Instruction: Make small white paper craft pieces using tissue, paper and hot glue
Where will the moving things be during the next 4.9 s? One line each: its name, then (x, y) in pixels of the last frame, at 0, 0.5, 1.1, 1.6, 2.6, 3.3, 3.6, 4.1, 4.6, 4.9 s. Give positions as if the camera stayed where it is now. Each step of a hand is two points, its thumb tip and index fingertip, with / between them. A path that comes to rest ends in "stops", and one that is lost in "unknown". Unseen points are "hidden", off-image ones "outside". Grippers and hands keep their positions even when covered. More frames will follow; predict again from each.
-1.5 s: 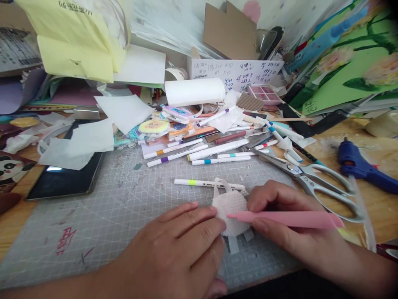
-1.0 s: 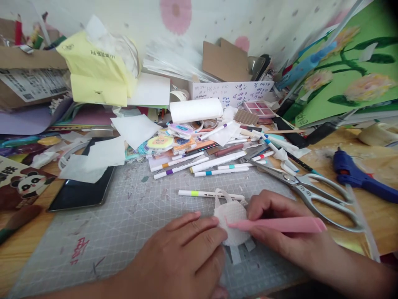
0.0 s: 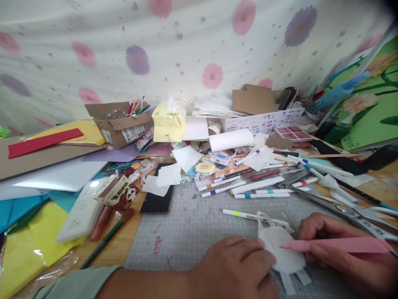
left hand: (280, 284)/(276, 264) (278, 289)/(267, 280) (276, 292)/(267, 282) (275, 288)/(266, 280) (275, 279)/(271, 266) (273, 290)/(266, 282) (276, 290)/(266, 282) (273, 283)/(265, 282) (271, 280)/(269, 282) (269, 279)/(268, 282)

